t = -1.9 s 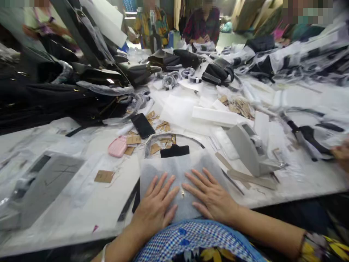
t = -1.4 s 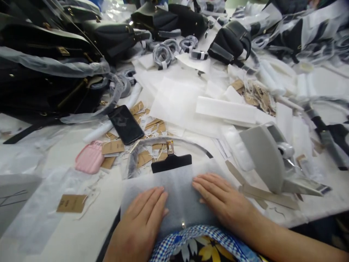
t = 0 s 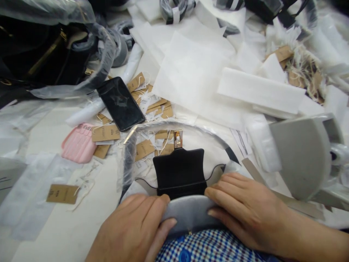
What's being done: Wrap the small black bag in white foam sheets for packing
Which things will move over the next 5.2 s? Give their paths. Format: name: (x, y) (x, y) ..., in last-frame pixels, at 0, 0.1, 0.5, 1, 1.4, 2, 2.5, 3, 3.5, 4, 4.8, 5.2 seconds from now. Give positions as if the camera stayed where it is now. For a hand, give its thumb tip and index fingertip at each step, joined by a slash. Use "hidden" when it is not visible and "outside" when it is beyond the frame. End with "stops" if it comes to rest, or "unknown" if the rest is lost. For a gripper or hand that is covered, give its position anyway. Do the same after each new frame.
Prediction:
small black handbag: (181, 193) (181, 195) (183, 195) (182, 194) (182, 194) (185, 202) (186, 205) (184, 212) (183, 210) (186, 235) (184, 228) (181, 225)
thin white foam sheet: (187, 215) (187, 210) (187, 210) (187, 207) (187, 208) (189, 214) (196, 221) (191, 227) (202, 230) (197, 261) (198, 250) (143, 232)
left hand: (170, 218)/(168, 204) (170, 211)/(167, 198) (172, 213)/(167, 192) (168, 195)/(162, 187) (166, 196)/(164, 185) (172, 216)/(179, 196) (186, 246)/(188, 205) (189, 255)/(189, 207) (188, 257)/(188, 207) (189, 257)/(174, 217) outside/(196, 251) outside/(195, 255)
right hand: (212, 206)/(207, 200) (207, 197)/(205, 193) (208, 190)/(206, 188) (200, 183)/(205, 183) (201, 197)/(207, 187) (197, 187)/(205, 184) (198, 183)/(204, 179) (205, 228)/(194, 191) (184, 159)/(185, 131) outside/(192, 261) (195, 235)/(185, 230) (188, 229)/(186, 221)

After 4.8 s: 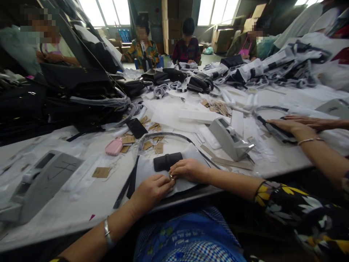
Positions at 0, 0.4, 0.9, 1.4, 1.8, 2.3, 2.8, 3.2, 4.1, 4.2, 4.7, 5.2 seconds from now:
thin white foam sheet: (177, 183) (148, 171) (150, 174) (158, 180) (154, 178) (147, 165) (146, 168) (146, 167) (153, 169) (151, 169) (146, 168) (146, 167)
folded white foam strip: (195, 116) (195, 116) (195, 116) (195, 116) (187, 112) (167, 179) (170, 180) (174, 178) (178, 176) stops
white foam tube: hidden hidden hidden hidden hidden hidden hidden hidden (117, 118) (118, 110) (158, 129) (162, 138)
left hand: (171, 189)/(176, 183) (171, 187)/(175, 185) (170, 187)/(177, 181) (173, 193)/(179, 182) (174, 194)/(178, 181) (176, 196)/(176, 185) (180, 200)/(183, 187) (178, 191)/(182, 176) (184, 179)/(185, 176) (183, 179)/(183, 176) (179, 189)/(181, 175) (174, 188)/(181, 175)

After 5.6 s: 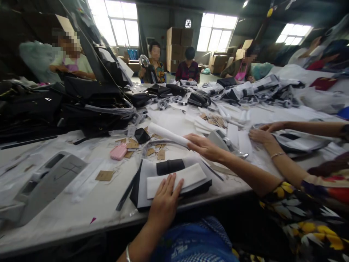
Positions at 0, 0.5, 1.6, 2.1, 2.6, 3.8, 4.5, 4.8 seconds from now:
small black handbag: (171, 176) (172, 176) hidden hidden (173, 178) (172, 167) stops
thin white foam sheet: (148, 172) (150, 170) hidden hidden (150, 171) (160, 160) (157, 162) (156, 160)
folded white foam strip: (176, 180) (175, 178) hidden hidden (174, 182) (164, 158) stops
white foam tube: (174, 138) (204, 215) hidden hidden hidden hidden hidden hidden
right hand: (188, 144)/(181, 140) (213, 213)/(208, 206) (194, 189)/(189, 183) (220, 194)/(214, 191) (209, 189)/(204, 181) (213, 146)/(209, 149) (210, 149)/(209, 150) (214, 145)/(211, 149)

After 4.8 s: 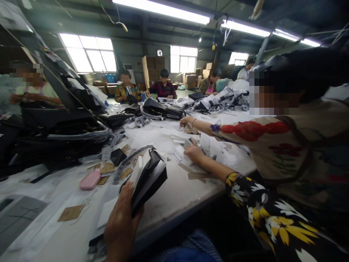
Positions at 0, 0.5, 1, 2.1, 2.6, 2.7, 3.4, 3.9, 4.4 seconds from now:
small black handbag: (143, 186) (144, 186) (145, 186) (143, 190) (152, 192) (152, 193) (148, 192) stops
thin white foam sheet: (125, 180) (124, 182) (124, 184) (119, 190) (125, 194) (125, 194) (122, 194) (122, 194) (124, 189)
folded white foam strip: (135, 176) (133, 179) (135, 178) (142, 188) (155, 197) (156, 198) (151, 199) stops
strip of clear tape: hidden (185, 178) (175, 226) (182, 226) (182, 228) (184, 228) (187, 222) (182, 220) (184, 215)
left hand: (139, 201)/(131, 185) (137, 202)/(129, 184) (139, 202)/(131, 184) (146, 204)/(151, 187) (157, 209)/(169, 195) (157, 210)/(169, 195) (151, 212)/(165, 196) (152, 211)/(165, 196) (156, 210)/(164, 194)
right hand: (188, 153)/(186, 157) (185, 167)/(183, 166) (172, 189)/(172, 188) (166, 205)/(162, 196) (166, 167)/(164, 168) (163, 165)/(165, 167) (158, 164)/(161, 164) (167, 175)/(162, 159) (184, 202)/(173, 200)

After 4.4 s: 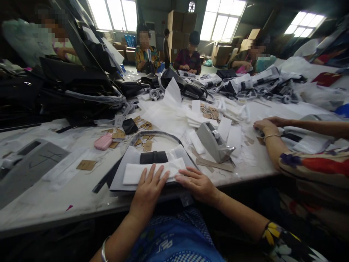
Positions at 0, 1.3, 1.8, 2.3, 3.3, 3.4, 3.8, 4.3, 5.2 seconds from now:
thin white foam sheet: (131, 158) (132, 158) (135, 157) (138, 155) (132, 161) (132, 161) (132, 160) stops
folded white foam strip: (154, 172) (153, 175) (151, 176) (149, 177) (156, 172) (155, 173) (155, 173) (152, 174) (150, 174)
strip of clear tape: (185, 196) (184, 192) hidden hidden (182, 200) (180, 205) (179, 216) (177, 174) (173, 168)
left hand: (158, 183)/(169, 172) (169, 192)/(181, 182) unknown
right hand: (187, 184)/(177, 180) (167, 160)/(166, 154) unknown

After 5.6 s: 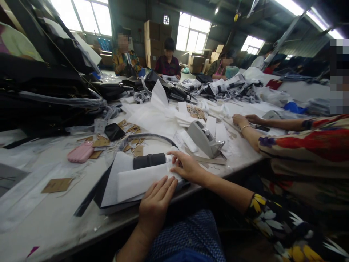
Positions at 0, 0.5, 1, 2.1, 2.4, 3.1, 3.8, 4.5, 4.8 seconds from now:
strip of clear tape: (172, 169) (176, 176) (178, 174) (176, 173) (177, 174) hidden hidden hidden hidden
strip of clear tape: hidden hidden (212, 136) (219, 160) (182, 174) (170, 167) (170, 155) (173, 174) (176, 175)
left hand: (168, 191)/(177, 181) (169, 191)/(177, 180) (171, 191)/(176, 180) (170, 190)/(176, 180) (169, 190)/(176, 181) (169, 189)/(176, 182) (167, 189)/(175, 181) (135, 200)/(147, 183) (130, 202)/(139, 187)
right hand: (172, 169)/(167, 155) (214, 135)/(213, 135) (210, 130)/(213, 135) (227, 163)/(222, 162) (191, 182)/(192, 180) (172, 175)/(173, 165) (164, 151)/(164, 150) (169, 170)/(161, 168) (174, 168)/(166, 162)

